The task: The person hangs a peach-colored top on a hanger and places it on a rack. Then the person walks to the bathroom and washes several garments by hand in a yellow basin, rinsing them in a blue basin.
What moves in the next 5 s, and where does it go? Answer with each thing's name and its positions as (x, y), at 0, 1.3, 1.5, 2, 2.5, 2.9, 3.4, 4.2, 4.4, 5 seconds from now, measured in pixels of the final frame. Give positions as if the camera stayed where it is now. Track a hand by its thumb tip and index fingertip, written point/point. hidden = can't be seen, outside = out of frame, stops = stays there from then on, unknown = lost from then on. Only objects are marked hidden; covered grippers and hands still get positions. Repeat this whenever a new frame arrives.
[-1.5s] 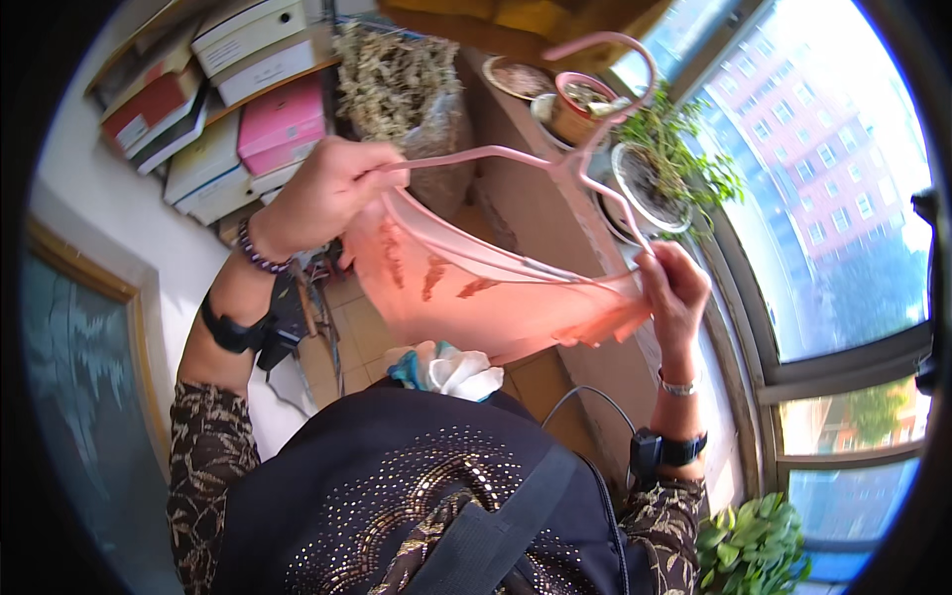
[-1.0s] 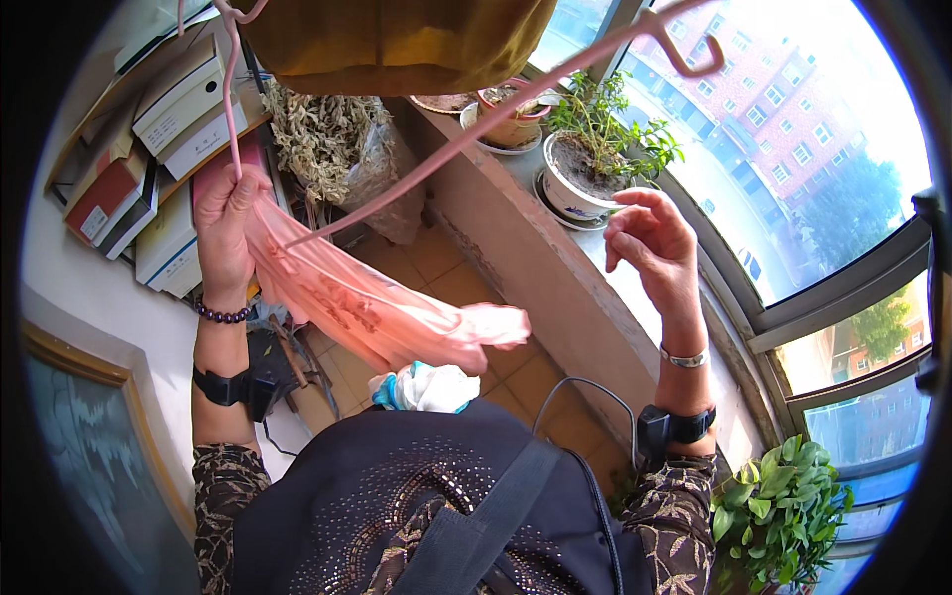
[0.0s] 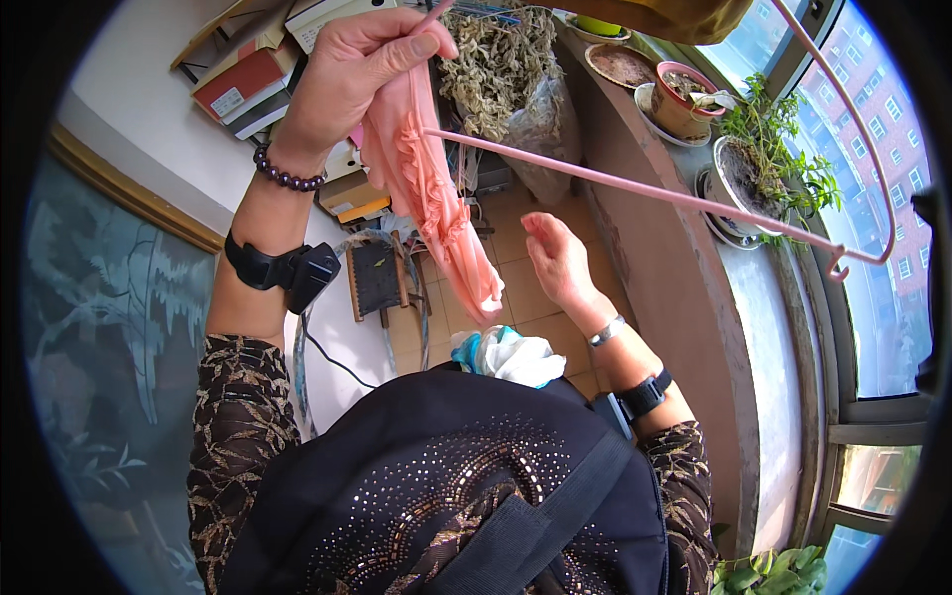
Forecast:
peach ruffled top: (428, 193) (521, 241) (535, 241) (548, 254) (544, 256) (558, 265) (578, 282) (584, 287) (588, 281) (639, 239)
pink clothes hanger: (640, 112) (584, 80) (569, 86) (545, 84) (551, 99) (630, 144) (654, 171) (628, 201) (616, 165) (587, 117)
left hand: (425, 40)/(442, 46) (424, 105)/(437, 101) (408, 102)/(425, 94) (406, 115)/(421, 102) (402, 118)/(419, 101) (458, 142)/(478, 129) (526, 178)/(539, 170) (612, 203)/(613, 197) (637, 201)/(638, 188) (612, 124)/(603, 159)
right hand: (534, 237)/(526, 219) (702, 291)/(710, 296) (736, 275)/(743, 271) (736, 272)/(745, 264) (725, 276)/(732, 269) (719, 243)/(726, 235) (707, 236)/(711, 226) (640, 199)/(642, 177) (628, 158)/(627, 138) (754, 245)/(763, 237)

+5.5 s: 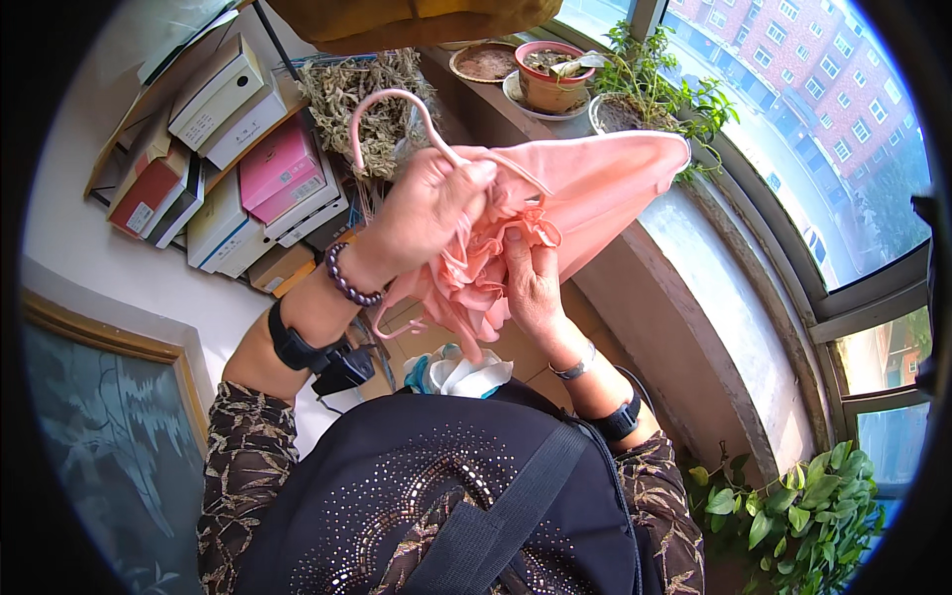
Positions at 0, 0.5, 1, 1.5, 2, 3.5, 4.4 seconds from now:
peach ruffled top: (528, 216) (543, 218) (507, 254) (486, 269) (475, 285) (415, 273) (390, 268)
pink clothes hanger: (454, 161) (455, 185) (455, 166) (559, 136) (556, 136) (397, 75) (364, 33)
left hand: (487, 161)/(505, 188) (488, 185)/(507, 202) (480, 170)/(488, 191) (393, 204)/(408, 168) (373, 198)/(395, 165) (277, 165)/(286, 169) (270, 159)/(278, 156)
right hand: (516, 231)/(500, 228) (508, 232)/(493, 220) (625, 220)/(638, 197) (633, 193)/(644, 211) (631, 194)/(628, 203) (628, 166)/(618, 160) (612, 73)/(599, 61)

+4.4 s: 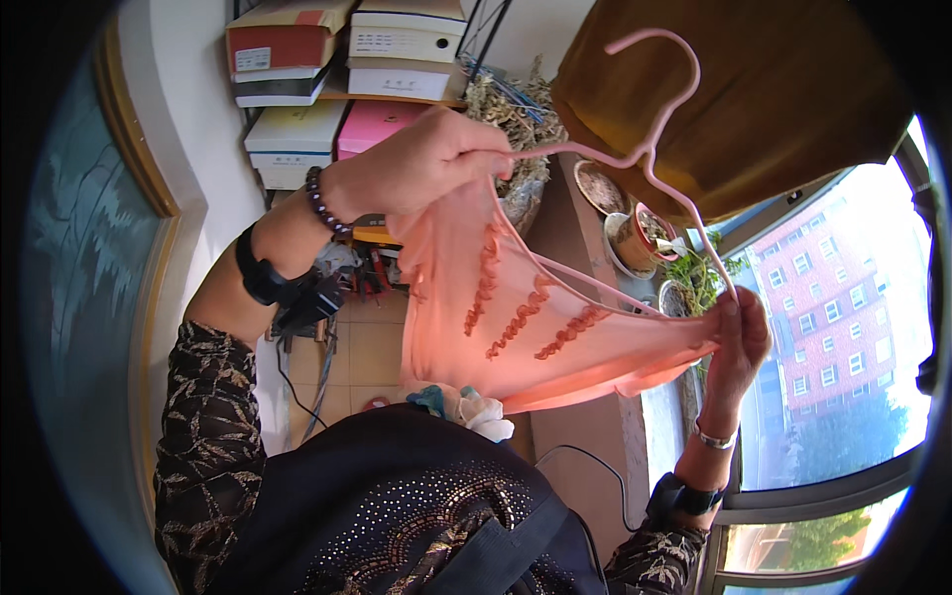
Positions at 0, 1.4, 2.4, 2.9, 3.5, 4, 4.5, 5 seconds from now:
peach ruffled top: (521, 330) (558, 331) (560, 299) (637, 384) (658, 421) (666, 321) (707, 127) outside
pink clothes hanger: (640, 164) (650, 90) (776, 116) (823, 325) (774, 353) (813, 213) hidden hidden
olive-brown shirt: (721, 97) (721, 97) (721, 97) (721, 97) (779, 116) outside hidden hidden
left hand: (497, 170)/(494, 170) (480, 75)/(465, 87) outside (919, 191)/(915, 160) (827, 129)/(845, 110) unknown
right hand: (727, 302)/(724, 289) (761, 304)/(757, 277) (803, 286)/(805, 280) (790, 427)/(789, 422) (758, 436)/(758, 433) (800, 311)/(796, 310) (892, 132)/(881, 128) unknown

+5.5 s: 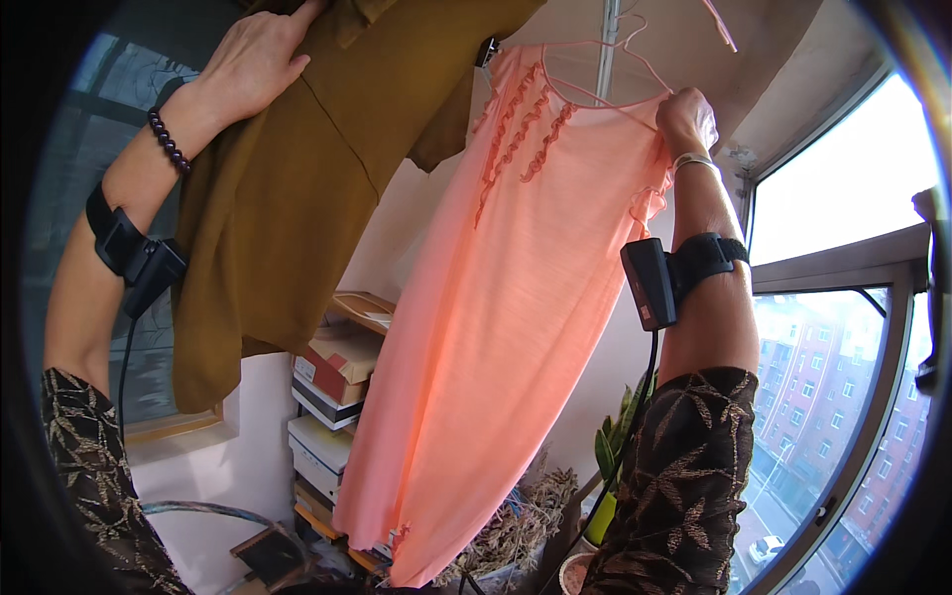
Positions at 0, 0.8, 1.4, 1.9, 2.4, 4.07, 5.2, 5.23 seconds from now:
peach ruffled top: (498, 312) (515, 303) (533, 302) (590, 364) (655, 438) (536, 560) stops
pink clothes hanger: (622, 46) (622, 62) (617, 65) hidden hidden hidden hidden hidden
olive-brown shirt: (305, 186) (342, 228) (334, 216) (380, 291) (429, 361) (503, 471) hidden hidden
left hand: (295, 52)/outside (309, 67)/(330, 9) (331, 70)/(357, 8) unknown

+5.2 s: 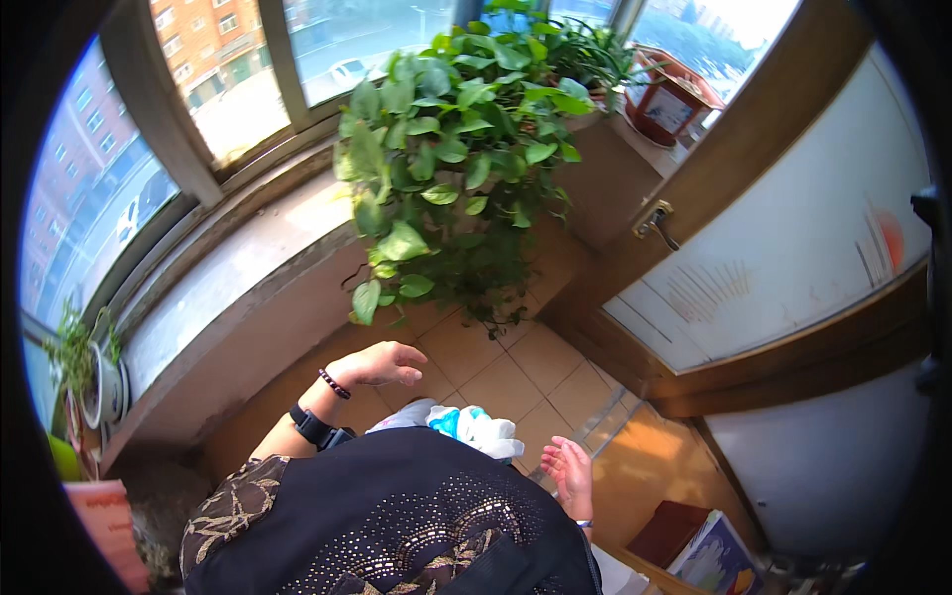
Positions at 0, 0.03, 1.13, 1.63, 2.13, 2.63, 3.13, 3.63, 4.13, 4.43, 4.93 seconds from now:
left hand: (417, 377)/(422, 362) (425, 372)/(430, 358) (687, 391)/(680, 392) (764, 423)/(761, 427) (798, 451)/(792, 457) (825, 432)/(820, 435) (831, 452)/(826, 458) (846, 481)/(841, 485) (850, 502)/(846, 507) (847, 511)/(843, 514) (845, 529)/(842, 532)
right hand: (568, 443)/(557, 440) (568, 443)/(557, 440) (707, 491)/(701, 484) (733, 524)/(727, 520) (780, 520)/(775, 516) (806, 504)/(805, 500) (827, 507)/(824, 504) (830, 532)/(828, 531) (836, 548)/(835, 549) (834, 559)/(833, 559) (833, 576)/(832, 576)

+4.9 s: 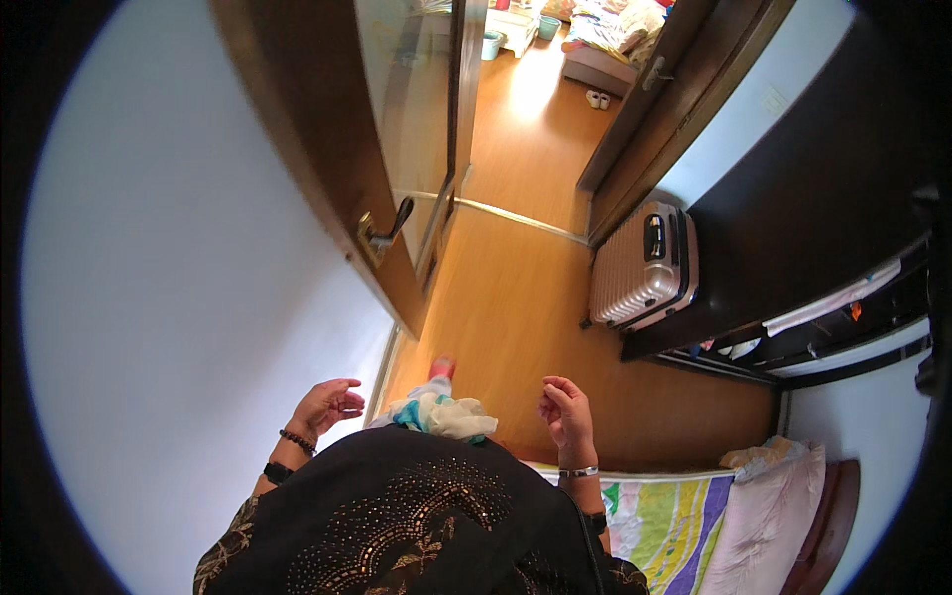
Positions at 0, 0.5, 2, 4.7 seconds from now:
left hand: (344, 385)/(357, 385) (403, 313)/(402, 315) (478, 48)/(482, 49) outside
right hand: (547, 386)/(546, 381) (597, 218)/(595, 216) (578, 33)/(576, 33) outside

